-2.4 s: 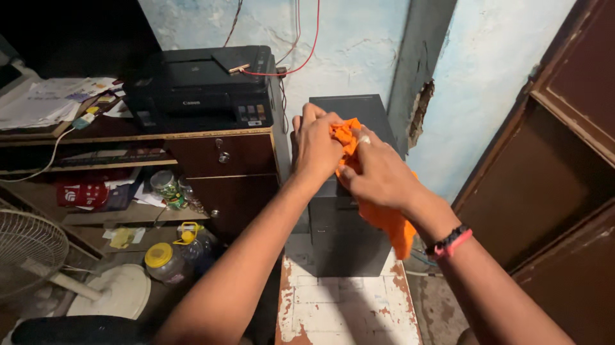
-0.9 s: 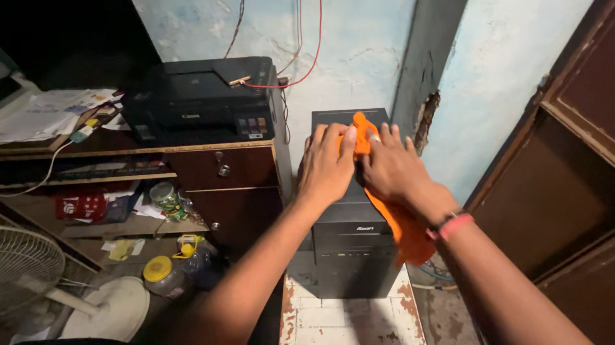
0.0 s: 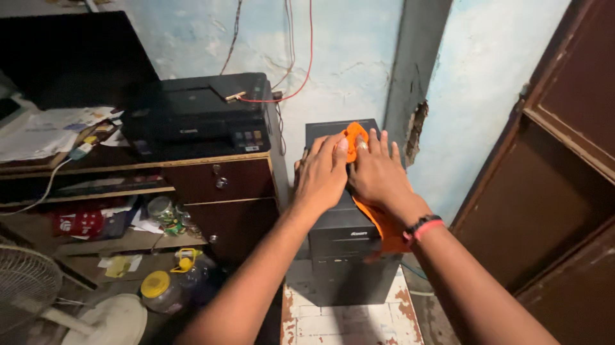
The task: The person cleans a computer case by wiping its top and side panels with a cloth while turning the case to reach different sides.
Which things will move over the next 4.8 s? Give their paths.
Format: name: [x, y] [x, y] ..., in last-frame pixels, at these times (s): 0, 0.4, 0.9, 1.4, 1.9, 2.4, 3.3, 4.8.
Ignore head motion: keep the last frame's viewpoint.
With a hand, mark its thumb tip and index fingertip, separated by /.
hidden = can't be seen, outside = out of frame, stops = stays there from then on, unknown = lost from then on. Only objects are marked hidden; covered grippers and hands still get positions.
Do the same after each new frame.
orange cloth: [373, 187] [352, 191] [349, 200] [380, 195] [333, 193] [337, 194] [389, 183] [392, 182]
black computer tower case: [350, 217] [350, 217] [350, 217] [345, 211] [358, 192] [359, 192] [344, 206] [340, 200]
left hand: [343, 144]/[343, 136] [344, 140]/[343, 145] [338, 144]/[334, 144] [332, 173]/[306, 158] [326, 164]/[326, 145] [322, 162]/[316, 144] [312, 159]/[292, 165] [298, 155]/[265, 154]
right hand: [353, 165]/[363, 138] [356, 215]/[360, 186] [358, 228]/[363, 191] [390, 202]/[386, 171] [345, 219]/[358, 181] [352, 228]/[363, 182] [399, 183]/[392, 167] [389, 211]/[401, 163]

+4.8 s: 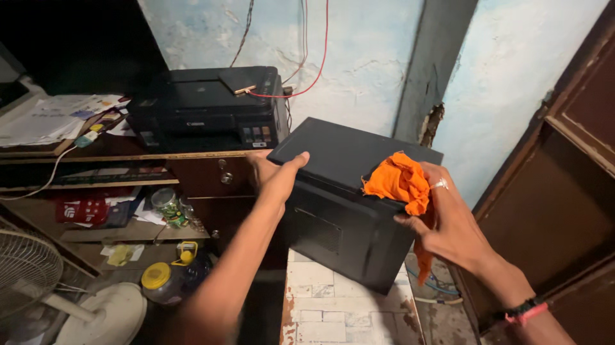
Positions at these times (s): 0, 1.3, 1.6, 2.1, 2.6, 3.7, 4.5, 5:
orange cloth: [404, 187] [405, 194] [379, 208] [352, 198] [318, 199] [316, 211] [301, 201] [304, 206]
black computer tower case: [348, 203] [356, 194] stops
left hand: [306, 155]/[273, 153] [332, 153]/[326, 138] [325, 148]/[324, 136] [323, 150]/[327, 136] [315, 146]/[322, 136] [304, 195]/[307, 171] [303, 197]/[297, 172] [297, 191]/[309, 166]
right hand: [398, 217]/[413, 168] [402, 202]/[419, 180] [378, 201]/[397, 184] [354, 197]/[373, 168] [315, 195]/[316, 172] [345, 157]/[349, 141] stops

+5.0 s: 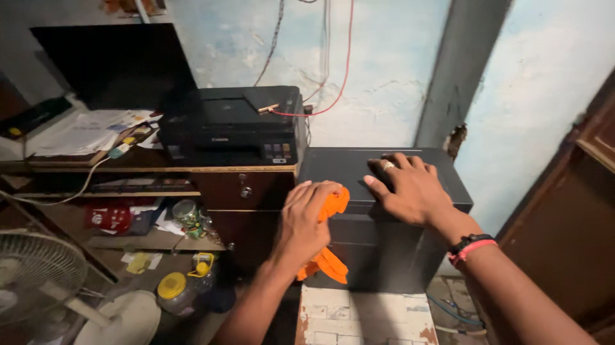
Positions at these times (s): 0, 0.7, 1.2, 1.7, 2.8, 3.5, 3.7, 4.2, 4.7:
orange cloth: [329, 225] [321, 229] [323, 213] [319, 212] [306, 238] [301, 238] [308, 220] [329, 230] [331, 228]
left hand: [322, 210]/[336, 186] [340, 219]/[326, 187] [307, 215]/[327, 192] [312, 215]/[324, 192] [308, 234]/[293, 225] [285, 218]/[285, 220] [320, 212]/[306, 203] [340, 229]/[329, 218] [329, 213]/[323, 214]

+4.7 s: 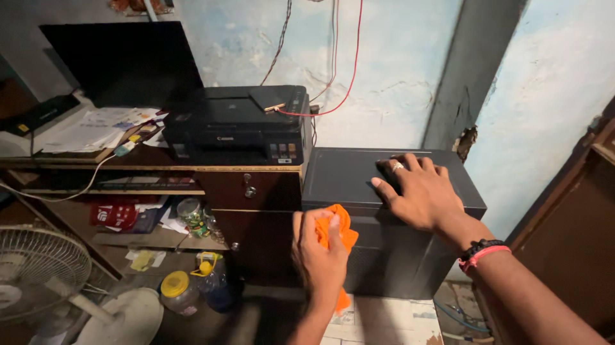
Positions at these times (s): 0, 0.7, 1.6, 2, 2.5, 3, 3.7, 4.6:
orange cloth: [336, 233] [363, 240] [346, 234] [319, 236] [316, 242] [313, 242] [346, 238] [350, 237]
left hand: [334, 217]/[328, 218] [366, 227]/[357, 227] [350, 219]/[337, 221] [319, 220]/[305, 216] [312, 222]/[302, 212] [307, 224]/[303, 211] [354, 237]/[352, 215] [361, 241]/[360, 215]
right hand: [376, 183]/[382, 163] [375, 183]/[382, 164] [374, 185]/[381, 165] [372, 185]/[381, 165] [374, 184]/[382, 165] [375, 184]/[383, 166] [374, 184]/[382, 165] [401, 160]/[388, 162]

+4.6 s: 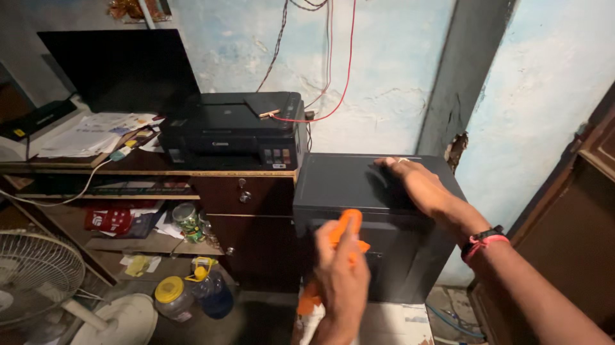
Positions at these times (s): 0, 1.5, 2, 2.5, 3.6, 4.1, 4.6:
orange cloth: [342, 240] [389, 249] [375, 243] [354, 241] [415, 230] [367, 253] [403, 278]
left hand: [353, 244]/[352, 218] [407, 250]/[417, 222] [390, 246]/[397, 222] [356, 251]/[370, 217] [417, 248]/[430, 218] [391, 250]/[411, 219] [418, 292]/[417, 283]
right hand: [393, 163]/[381, 166] [404, 162]/[379, 168] [417, 158]/[384, 157] [413, 153]/[384, 153] [426, 149]/[391, 151] stops

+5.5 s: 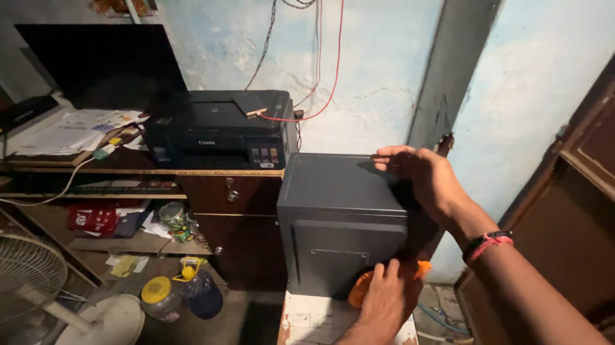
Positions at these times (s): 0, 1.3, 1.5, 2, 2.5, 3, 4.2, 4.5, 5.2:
orange cloth: [384, 281] [404, 266] [396, 269] [397, 267] [402, 261] [392, 269] [392, 285] [382, 294] [404, 268]
left hand: [415, 289]/[416, 275] [412, 281]/[427, 255] [403, 290]/[400, 275] [401, 291]/[399, 279] [397, 280]/[397, 270] [396, 286]/[401, 272] [385, 310]/[384, 296] [385, 317]/[390, 299] [392, 284]/[396, 270]

